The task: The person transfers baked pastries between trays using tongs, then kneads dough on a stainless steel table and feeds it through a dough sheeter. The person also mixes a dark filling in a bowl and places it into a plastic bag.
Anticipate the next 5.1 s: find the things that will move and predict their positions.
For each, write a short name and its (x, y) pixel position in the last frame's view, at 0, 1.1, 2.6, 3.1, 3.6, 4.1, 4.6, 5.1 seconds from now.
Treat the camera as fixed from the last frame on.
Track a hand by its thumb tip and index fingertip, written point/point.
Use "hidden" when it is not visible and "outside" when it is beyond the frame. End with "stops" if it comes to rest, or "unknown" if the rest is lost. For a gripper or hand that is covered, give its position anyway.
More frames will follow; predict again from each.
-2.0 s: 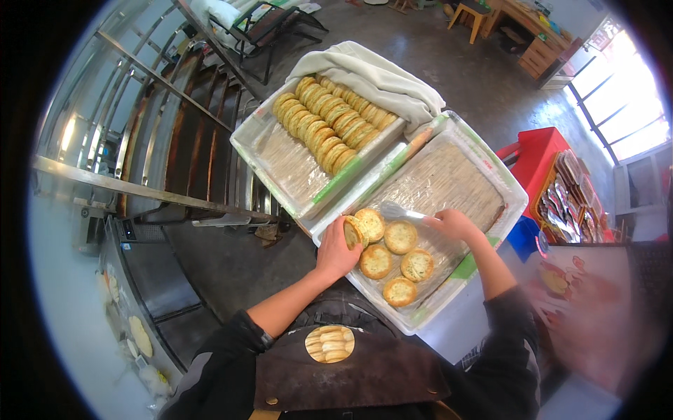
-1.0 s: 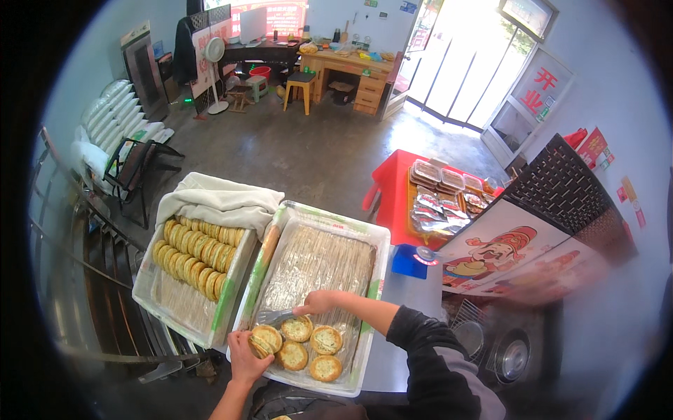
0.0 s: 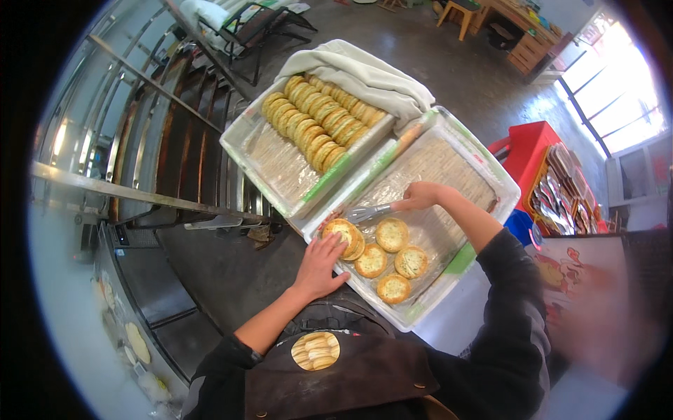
metal tongs: (373, 211) (360, 226) (385, 227) (303, 175) (344, 175) (441, 230) (425, 227) (418, 229)
stack of round baked pastries: (339, 235) (340, 238) (361, 228) (289, 168) (309, 183) (305, 182) (299, 177) (295, 183)
round baked pastry: (353, 246) (355, 249) (360, 243) (299, 176) (325, 189) (316, 191) (302, 189) (301, 191)
left hand: (345, 275)/(343, 244) (340, 276)/(341, 254) (339, 252)/(328, 222) (282, 154)/(302, 159) (310, 176)/(326, 182) (307, 168)/(318, 178) (309, 186)/(307, 170) (295, 161)/(302, 169)
right hand: (392, 209)/(412, 211) (365, 211)/(392, 205) (393, 228)/(403, 228) (313, 187)/(346, 200) (351, 193)/(387, 206) (446, 244)/(461, 248) (432, 237)/(449, 239) (430, 234)/(448, 228)

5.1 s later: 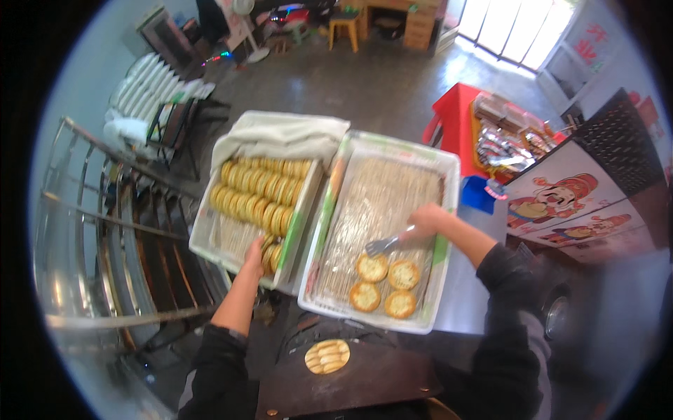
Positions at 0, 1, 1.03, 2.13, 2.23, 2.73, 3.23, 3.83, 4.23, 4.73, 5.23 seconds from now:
metal tongs: (389, 243) (367, 254) (367, 256) (377, 276) (369, 282) (360, 273) (251, 222) (388, 196) (422, 249) (415, 259) (372, 248)
round baked pastry: (372, 267) (356, 264) (356, 265) (355, 291) (353, 292) (337, 275) (226, 236) (247, 237) stops
round baked pastry: (365, 296) (365, 296) (365, 296) (355, 302) (352, 301) (327, 276) (233, 248) (258, 243) stops
round baked pastry: (403, 275) (403, 275) (403, 275) (403, 275) (403, 275) (403, 275) (403, 275) (403, 275) (403, 275) (404, 273) (361, 252)
left hand: (260, 237)/(269, 241) (252, 243)/(268, 237) (252, 243)/(268, 237) (347, 294)/(336, 277) (346, 293)/(339, 279) (336, 279)/(329, 264) (243, 227)/(252, 229) (262, 239)/(264, 252) (235, 240)/(233, 244) (264, 309)/(262, 306) (262, 324)/(260, 323)
right hand: (400, 241)/(415, 227) (379, 245)/(389, 236) (379, 246)/(388, 237) (388, 273)/(397, 256) (381, 279)/(390, 263) (372, 268)/(381, 258) (253, 223)/(284, 213) (397, 196)/(416, 189) (433, 243)/(439, 226) (422, 253)/(425, 240) (394, 247)/(401, 241)

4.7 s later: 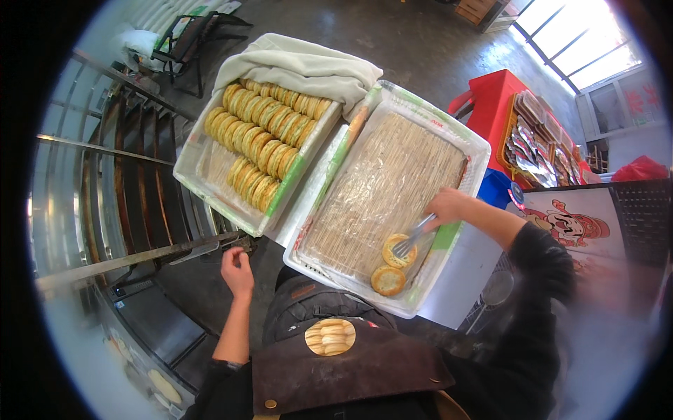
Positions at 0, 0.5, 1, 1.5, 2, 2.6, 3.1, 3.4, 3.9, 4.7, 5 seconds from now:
metal tongs: (413, 236) (374, 214) (238, 161) (280, 162) (341, 219) (410, 247) (400, 265) (386, 251) (227, 157) (347, 60) (352, 65)
round baked pastry: (400, 250) (363, 218) (219, 164) (238, 163) (231, 167) stops
round baked pastry: (388, 280) (388, 280) (388, 280) (388, 280) (388, 280) (388, 280) (382, 277) (366, 256) (208, 162) (221, 161) (221, 161)
left hand: (243, 254)/(241, 251) (237, 269)/(236, 267) (206, 164)/(223, 156) (238, 150)/(252, 158) (220, 160)/(222, 159) (212, 256)/(205, 249) (237, 307)/(233, 305) (230, 293)/(225, 290) (205, 178)/(200, 166) (233, 151)/(237, 154) (215, 140)/(219, 141)
right hand: (423, 234)/(429, 219) (398, 221)/(406, 216) (252, 163)/(271, 156) (295, 159)/(319, 155) (367, 248)/(372, 227) (431, 252)/(434, 244) (413, 264)/(420, 254) (404, 249)/(408, 243) (234, 154)/(255, 168) (346, 91)/(362, 88) (366, 84)/(375, 76)

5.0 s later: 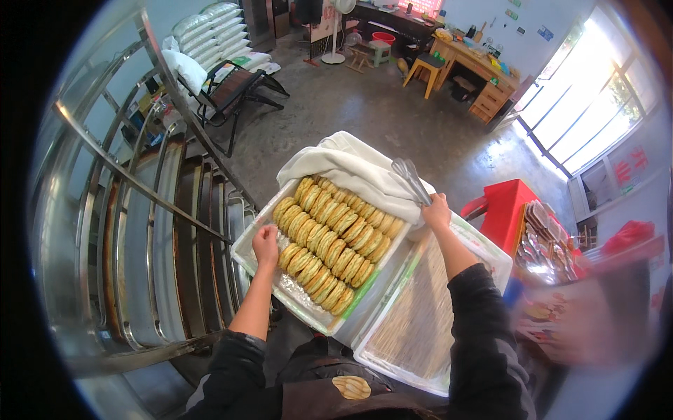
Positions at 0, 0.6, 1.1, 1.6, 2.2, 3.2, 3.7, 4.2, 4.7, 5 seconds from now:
metal tongs: (413, 183) (365, 238) (362, 260) (378, 250) (477, 339) (472, 326) (440, 376) (392, 240) hidden hidden
white cloth: (355, 176) (373, 200) (360, 211) (355, 210) (354, 202) (354, 202) (354, 202) (354, 202) (354, 202) hidden
white tray with rows of pastries: (328, 233) (328, 233) (328, 233) (328, 233) (328, 233) (330, 235) (327, 247) stops
left hand: (275, 226)/(276, 227) (318, 165)/(327, 170) (295, 194)/(286, 180) (279, 193)/(275, 193) (305, 279)/(297, 269) (307, 288)/(303, 290) (268, 408)/(270, 412) outside outside outside
right hand: (424, 203)/(431, 196) (394, 268)/(397, 257) (380, 279)/(390, 269) (395, 278)/(400, 273) (465, 356)/(472, 362) (458, 343)/(462, 351) (425, 392)/(436, 389) (381, 275)/(398, 263) (293, 363)/(283, 354) (271, 410)/(263, 403)

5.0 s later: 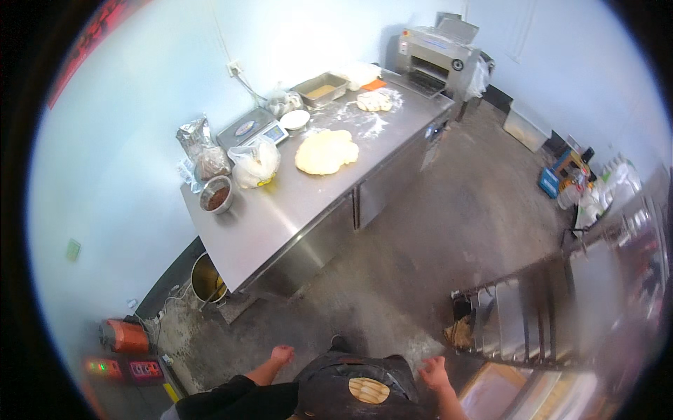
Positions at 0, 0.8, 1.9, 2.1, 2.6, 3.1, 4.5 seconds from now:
stainless steel fridge door: (391, 181) hidden hidden hidden (380, 186) (442, 205) (395, 174)
stainless steel fridge door: (305, 252) (305, 252) (305, 252) (305, 252) (305, 252) (289, 244) (334, 285)
left hand: (295, 348)/(295, 351) (319, 259)/(320, 259) (337, 182)/(310, 171) (329, 184)/(306, 169) (316, 185)/(300, 171) (352, 228)/(346, 218) (421, 274)/(404, 264)
right hand: (421, 369)/(426, 360) (365, 157)/(363, 148) (389, 209)/(388, 212) (362, 215)/(353, 220) (362, 204)/(351, 203) (478, 244)/(475, 247) (327, 217)/(325, 212)

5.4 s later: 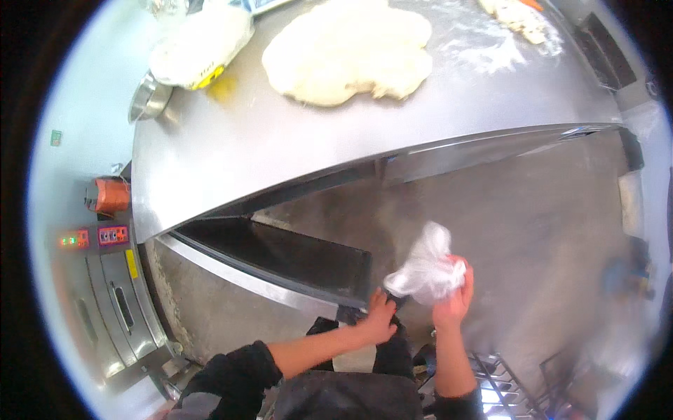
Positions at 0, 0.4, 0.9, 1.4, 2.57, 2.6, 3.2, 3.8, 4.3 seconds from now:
stainless steel fridge door: (279, 268) (261, 199) hidden hidden hidden hidden hidden hidden hidden
small thin plastic bag: (428, 269) (467, 304) (162, 206) (185, 135) (193, 139) (194, 138) (179, 149) (167, 157) (162, 157)
plastic bag of pale dough: (202, 44) (202, 44) (202, 44) (202, 44) (202, 44) (202, 44) (220, 62) (195, 60) (195, 60)
steel bowl of dark filling: (150, 98) (150, 98) (150, 98) (150, 98) (150, 98) (150, 98) (150, 98) (150, 96) (148, 135)
left hand: (393, 328)/(390, 302) (394, 275)/(391, 257) (176, 191)/(171, 181) (183, 141)/(186, 140) (177, 150)/(179, 141) (176, 152)/(178, 143) (171, 170)/(170, 160) (169, 131)/(170, 138) (159, 176)/(163, 178)
right hand: (452, 278)/(451, 258) (497, 303)/(485, 294) (177, 186)/(169, 178) (181, 128)/(178, 109) (165, 84)/(180, 57) (177, 72)/(198, 38) (208, 74)/(244, 61) (168, 163)/(167, 150) (158, 177)/(163, 167)

